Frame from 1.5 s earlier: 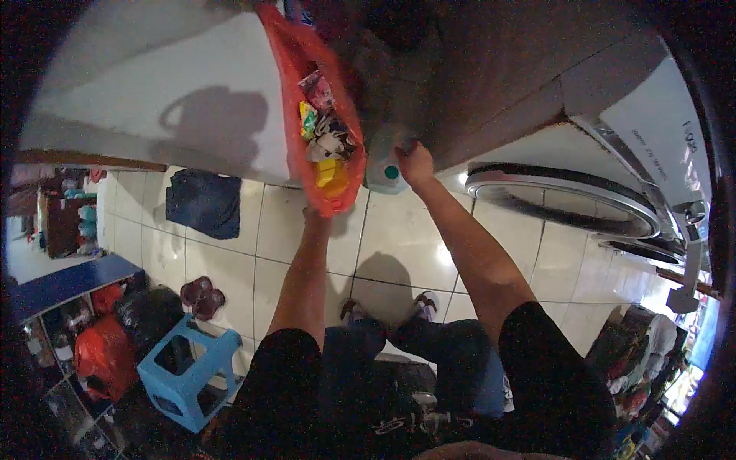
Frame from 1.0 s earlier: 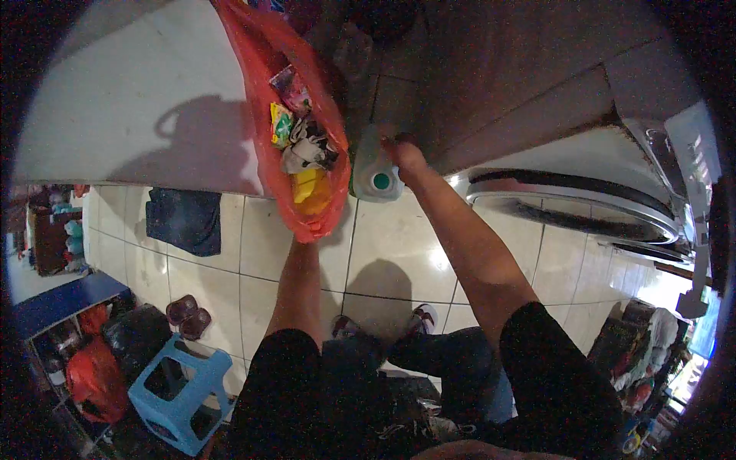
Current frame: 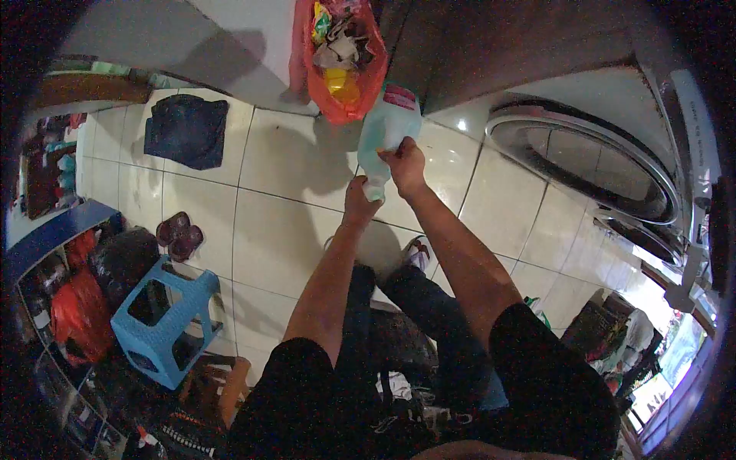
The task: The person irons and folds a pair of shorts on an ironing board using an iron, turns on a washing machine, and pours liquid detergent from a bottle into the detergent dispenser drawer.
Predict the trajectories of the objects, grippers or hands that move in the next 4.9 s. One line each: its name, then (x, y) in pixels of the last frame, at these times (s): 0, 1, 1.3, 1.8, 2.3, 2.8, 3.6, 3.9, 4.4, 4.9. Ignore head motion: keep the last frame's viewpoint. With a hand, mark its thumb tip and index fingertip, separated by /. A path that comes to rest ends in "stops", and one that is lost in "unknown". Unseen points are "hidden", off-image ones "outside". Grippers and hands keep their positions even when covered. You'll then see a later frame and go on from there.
translucent detergent jug with pink label: (389, 129) (384, 147) (384, 148) (384, 148) (385, 148) (390, 128) (404, 92) stops
clear plastic measuring cup: (373, 191) (362, 212) (361, 212) (361, 213) (361, 214) (375, 180) (447, 111) (604, 77) hidden hidden
left hand: (380, 200)/(367, 179) (365, 221)/(356, 204) (365, 221)/(355, 204) (365, 220)/(356, 204) (365, 222)/(357, 205) (381, 191)/(370, 169) (454, 130)/(444, 87) (606, 120)/(605, 42) unknown
right hand: (380, 152)/(394, 148) (364, 202)/(379, 188) (362, 202)/(378, 188) unknown

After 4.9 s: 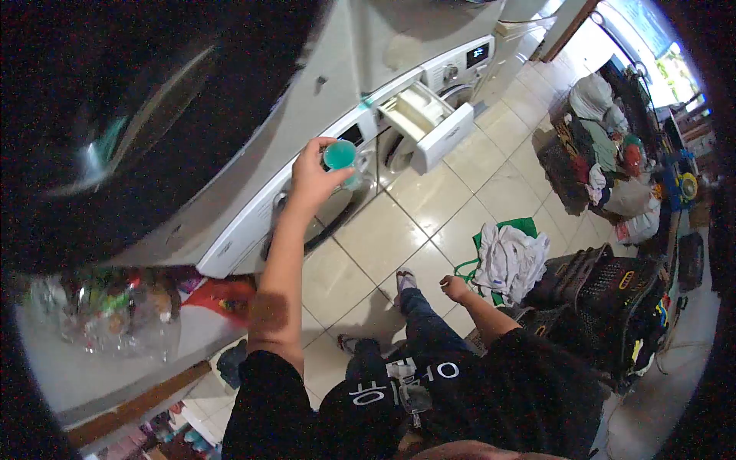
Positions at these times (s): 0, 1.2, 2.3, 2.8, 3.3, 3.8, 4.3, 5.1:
translucent detergent jug with pink label: (274, 278) (274, 278) (274, 278) (274, 278) (274, 278) (274, 278) (270, 277) (288, 300)
clear plastic measuring cup: (339, 158) (380, 115) (330, 149) (238, 314) (226, 372) (268, 336) (279, 310) (306, 323)
white detergent dispenser drawer: (443, 138) (443, 138) (396, 93) (381, 105) stops
white detergent dispenser drawer: (228, 246) (228, 246) (228, 246) (228, 246) (251, 261) (271, 276) stops
left hand: (350, 170)/(334, 147) (413, 111)/(408, 106) (350, 155)/(320, 143) (252, 315)/(231, 311) (233, 372)/(218, 370) (275, 338)/(263, 334) (286, 311)/(274, 308) (312, 324)/(302, 322)
right hand: (442, 288)/(442, 282) (468, 244)/(467, 241) (400, 109)/(402, 93) (331, 238)/(329, 229) (264, 260)/(260, 258) (281, 312)/(282, 308) (258, 277)/(258, 264) (289, 315)/(292, 307)

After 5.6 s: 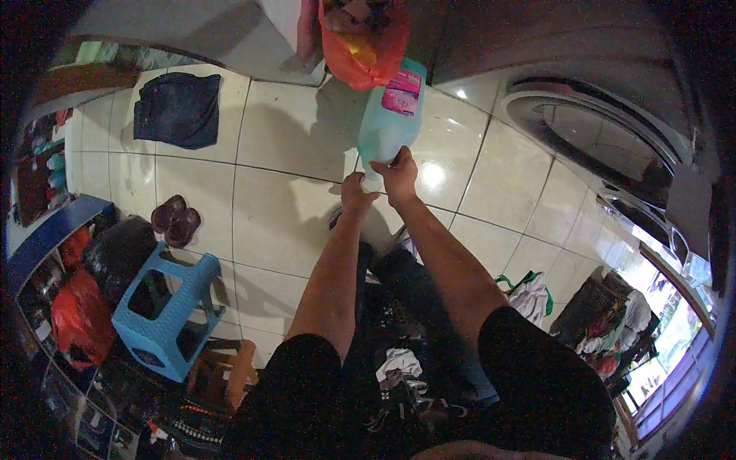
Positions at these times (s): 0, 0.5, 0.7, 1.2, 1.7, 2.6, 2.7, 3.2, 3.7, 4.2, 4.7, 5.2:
translucent detergent jug with pink label: (392, 114) (391, 117) (392, 119) (392, 118) (398, 108) (431, 54) stops
clear plastic measuring cup: (370, 183) (368, 185) (367, 186) (365, 186) (375, 174) (532, 85) (632, 72) hidden hidden hidden hidden (452, 25)
white detergent dispenser drawer: (690, 207) (690, 207) (690, 207) (690, 207) (690, 207) (690, 207) (690, 207) (690, 207) (690, 207) (696, 235) (683, 149) (667, 90)
left hand: (378, 195)/(363, 176) (373, 197)/(360, 179) (374, 195)/(360, 178) (371, 191)/(360, 177) (384, 186)/(371, 164) (540, 120)/(525, 48) (634, 116)/(627, 26) unknown
right hand: (373, 164)/(389, 155) (371, 175)/(388, 165) (371, 177)/(386, 165) (366, 175)/(386, 166) (389, 133)/(404, 128) (482, 151)/(475, 142) (476, 230)/(478, 219) (496, 334)/(499, 323) (516, 330)/(518, 318) unknown

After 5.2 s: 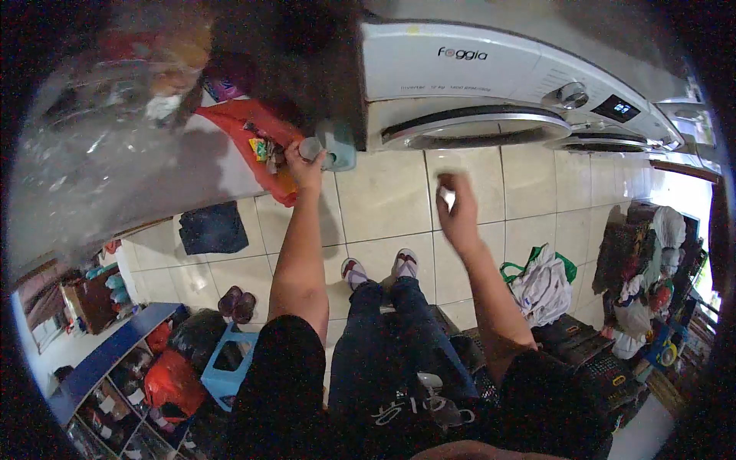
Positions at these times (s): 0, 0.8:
left hand: (325, 152)/(300, 142) (335, 164)/(307, 144)
right hand: (443, 196)/(443, 176) (431, 281)/(425, 272)

